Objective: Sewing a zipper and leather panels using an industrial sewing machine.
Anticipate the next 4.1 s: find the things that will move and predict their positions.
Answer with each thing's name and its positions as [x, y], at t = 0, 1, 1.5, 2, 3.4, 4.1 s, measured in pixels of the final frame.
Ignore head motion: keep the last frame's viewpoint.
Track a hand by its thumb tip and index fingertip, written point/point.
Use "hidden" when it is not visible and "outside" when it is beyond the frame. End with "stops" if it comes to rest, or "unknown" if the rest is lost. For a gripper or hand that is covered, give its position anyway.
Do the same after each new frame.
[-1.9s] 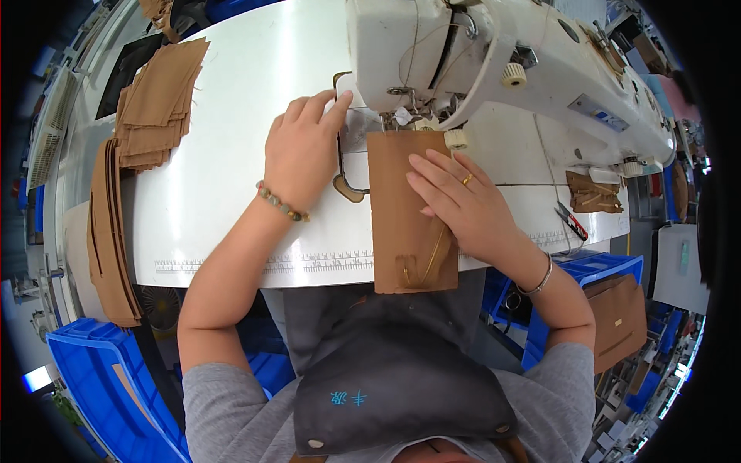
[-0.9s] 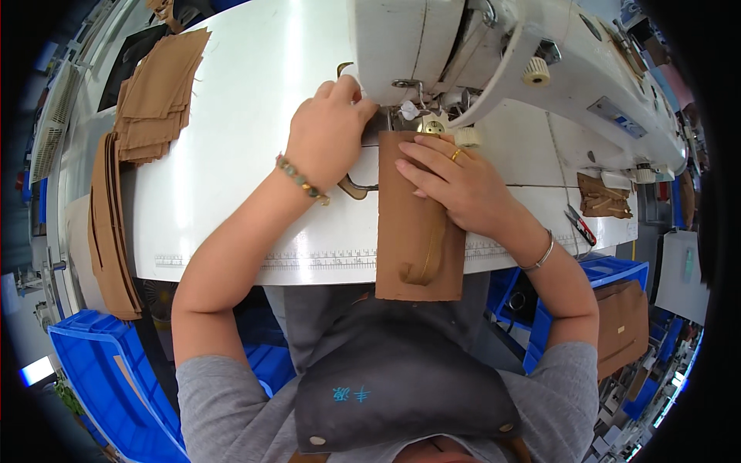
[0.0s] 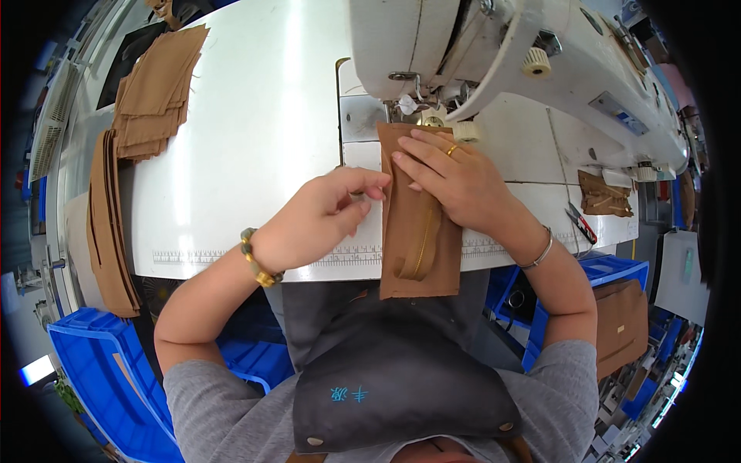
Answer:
small brown rectangular fabric piece: [417, 213] [421, 215] [420, 199] [421, 201] stops
brown zipper with gold teeth: [427, 225] [436, 222] [434, 207] [443, 231] [429, 328] [430, 209]
left hand: [365, 220]/[383, 187] [388, 190]/[390, 138] [386, 171]/[389, 125] [377, 276]/[397, 244] [397, 183]/[405, 145] [396, 212]/[399, 150]
right hand: [413, 186]/[402, 157] [424, 171]/[409, 149] [426, 151]/[403, 127] [426, 195]/[398, 179] [429, 310]/[401, 284] [426, 166]/[420, 152]

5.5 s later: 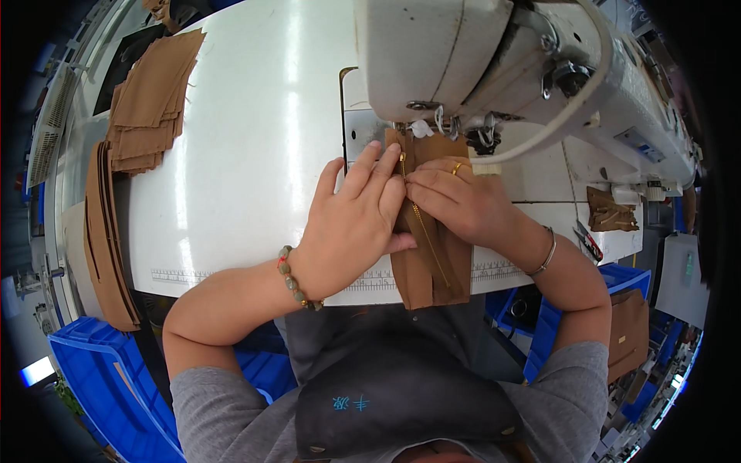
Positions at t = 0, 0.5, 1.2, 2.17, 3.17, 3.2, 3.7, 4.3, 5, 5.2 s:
small brown rectangular fabric piece: [438, 226] [437, 228] [436, 227] [436, 228] [445, 212] [446, 213] [443, 215] [436, 220] [435, 223] [431, 215]
brown zipper with gold teeth: [421, 225] [421, 231] [420, 222] [423, 217] [414, 213] stops
left hand: [397, 238]/[396, 176] [392, 237]/[396, 176] [396, 234]/[397, 161] [401, 239]/[405, 165] [392, 248]/[419, 210] [392, 254]/[418, 216] [392, 280]/[413, 248] [390, 291]/[416, 251] [352, 311]/[341, 279] [138, 236]/[128, 222]
right hand: [424, 203]/[418, 190] [422, 197]/[411, 175] [422, 205]/[408, 168] [432, 209]/[418, 169] [425, 295]/[414, 278] [422, 301]/[409, 286] [422, 303]/[407, 294] [425, 234]/[431, 207] [412, 247]/[408, 170] [417, 237]/[410, 161]

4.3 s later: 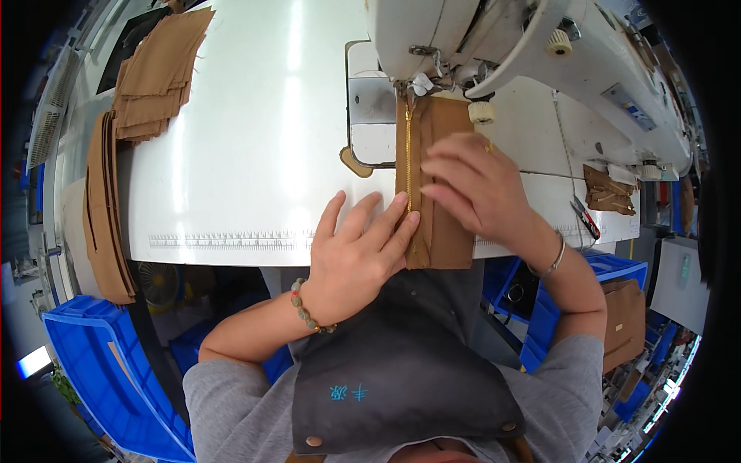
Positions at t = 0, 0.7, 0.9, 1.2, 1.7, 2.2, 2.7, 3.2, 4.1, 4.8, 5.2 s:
brown zipper with gold teeth: [410, 179] [413, 182] [413, 177] [413, 178] [411, 175] [408, 180] [409, 210] [409, 240] [409, 243] [411, 232] [412, 188]
large brown leather panel with slot: [98, 213] [98, 213] [98, 213] [96, 208] [89, 203] [201, 244] [369, 238] [375, 239] [376, 234] [374, 210] [373, 191]
left hand: [389, 257]/[416, 214] [351, 276]/[341, 242] [138, 203]/[129, 189] [108, 211]/[99, 209] [89, 217]/[86, 210] [207, 256]/[208, 172] [434, 278]/[442, 217] [394, 186]/[397, 132] [387, 158]/[402, 116] [386, 108]/[388, 82] [381, 101]/[379, 82]
right hand: [425, 197]/[431, 169] [412, 211]/[409, 136] [416, 203]/[410, 127] [417, 202]/[411, 128] [415, 199]/[411, 128] [406, 208]/[409, 133] [420, 184]/[411, 138] [419, 190]/[416, 142] [437, 173]/[426, 146] [436, 176]/[422, 146] [432, 177]/[407, 135]

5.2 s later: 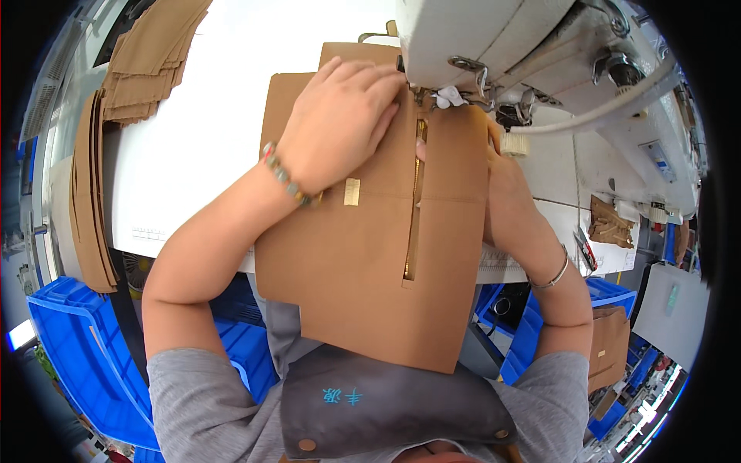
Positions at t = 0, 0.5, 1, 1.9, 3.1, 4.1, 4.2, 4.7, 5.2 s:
small brown rectangular fabric piece: hidden hidden hidden hidden [470, 254] [470, 256] [470, 254] [474, 229] [474, 244]
left hand: [393, 104]/[392, 82] [397, 158]/[412, 114] [389, 156]/[411, 121] [401, 148]/[408, 121] [406, 171]/[409, 119] [406, 168]/[412, 116] [405, 166]/[410, 113] [406, 166]/[410, 115] [403, 173]/[412, 128]
right hand: [438, 193]/[417, 145] [437, 187]/[418, 146] [435, 190]/[417, 145] [437, 192]/[419, 147] [422, 184]/[424, 132] unknown

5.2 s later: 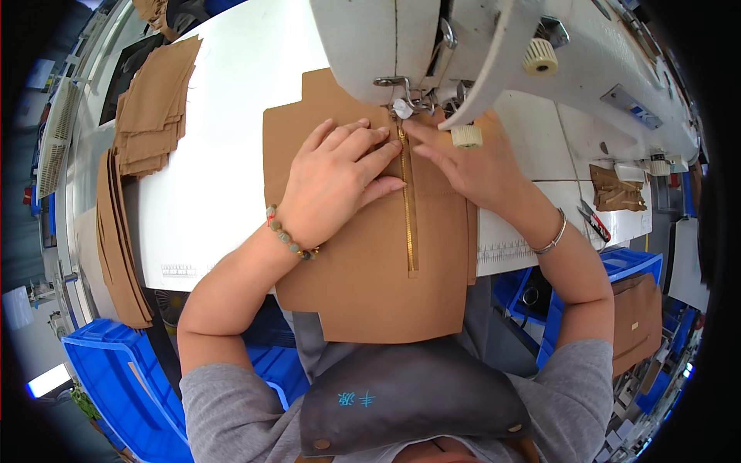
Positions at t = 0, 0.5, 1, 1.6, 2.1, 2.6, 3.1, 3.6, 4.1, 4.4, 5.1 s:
small brown rectangular fabric piece: [472, 237] [472, 235] [472, 243] [472, 244] [474, 233] [475, 231] [476, 230] [476, 235] [453, 209] [452, 209] hidden
brown zipper with gold teeth: [410, 199] [409, 200] [410, 199] [409, 197] [410, 185] [410, 181] [411, 178] [406, 176] [405, 161] [405, 159] [409, 170]
large brown leather panel with slot: [368, 208] [368, 208] [368, 210] [369, 210] [369, 201] [370, 198] [370, 196] [371, 191] [365, 186] [362, 186] [364, 197]
left hand: [394, 183]/[394, 140] [392, 185]/[401, 152] [391, 186]/[401, 152] [394, 209]/[402, 152] [397, 191]/[401, 135] [397, 188]/[400, 133] [396, 183]/[400, 129] [401, 299]/[414, 245] [366, 235]/[370, 231] [365, 234]/[366, 228] [369, 282]/[400, 245]
right hand: [420, 150]/[417, 139] [430, 137]/[427, 127] [415, 154]/[406, 141] [413, 173]/[411, 147] [415, 160]/[411, 133] [415, 158]/[412, 133] [422, 151]/[418, 132] [448, 188]/[456, 177] [430, 267]/[426, 255] [426, 267]/[419, 251] [429, 277]/[415, 262]

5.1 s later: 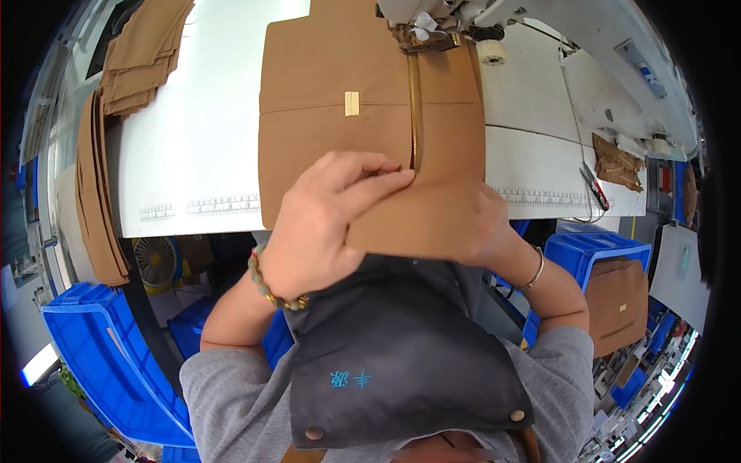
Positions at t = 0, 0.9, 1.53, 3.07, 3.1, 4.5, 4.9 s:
small brown rectangular fabric piece: hidden [480, 139] [482, 147] [479, 199] [479, 199] hidden hidden
brown zipper with gold teeth: [416, 106] [413, 117] [414, 116] [410, 112] [409, 112] [411, 81] [411, 80]
large brown leather panel with slot: [370, 122] [371, 127] [370, 128] [370, 136] [369, 135] [377, 107] [377, 104]
left hand: [369, 217]/[407, 175] [379, 233]/[410, 194] [419, 269]/[409, 197] [399, 205]/[397, 119] [400, 205]/[398, 119] [401, 142]/[396, 77] [403, 136]/[396, 76]
right hand: [430, 221]/[418, 201] [424, 234]/[416, 211] [479, 217]/[484, 205] [414, 171]/[416, 111] [414, 171]/[416, 111] [427, 155]/[425, 110] [423, 154]/[424, 107]

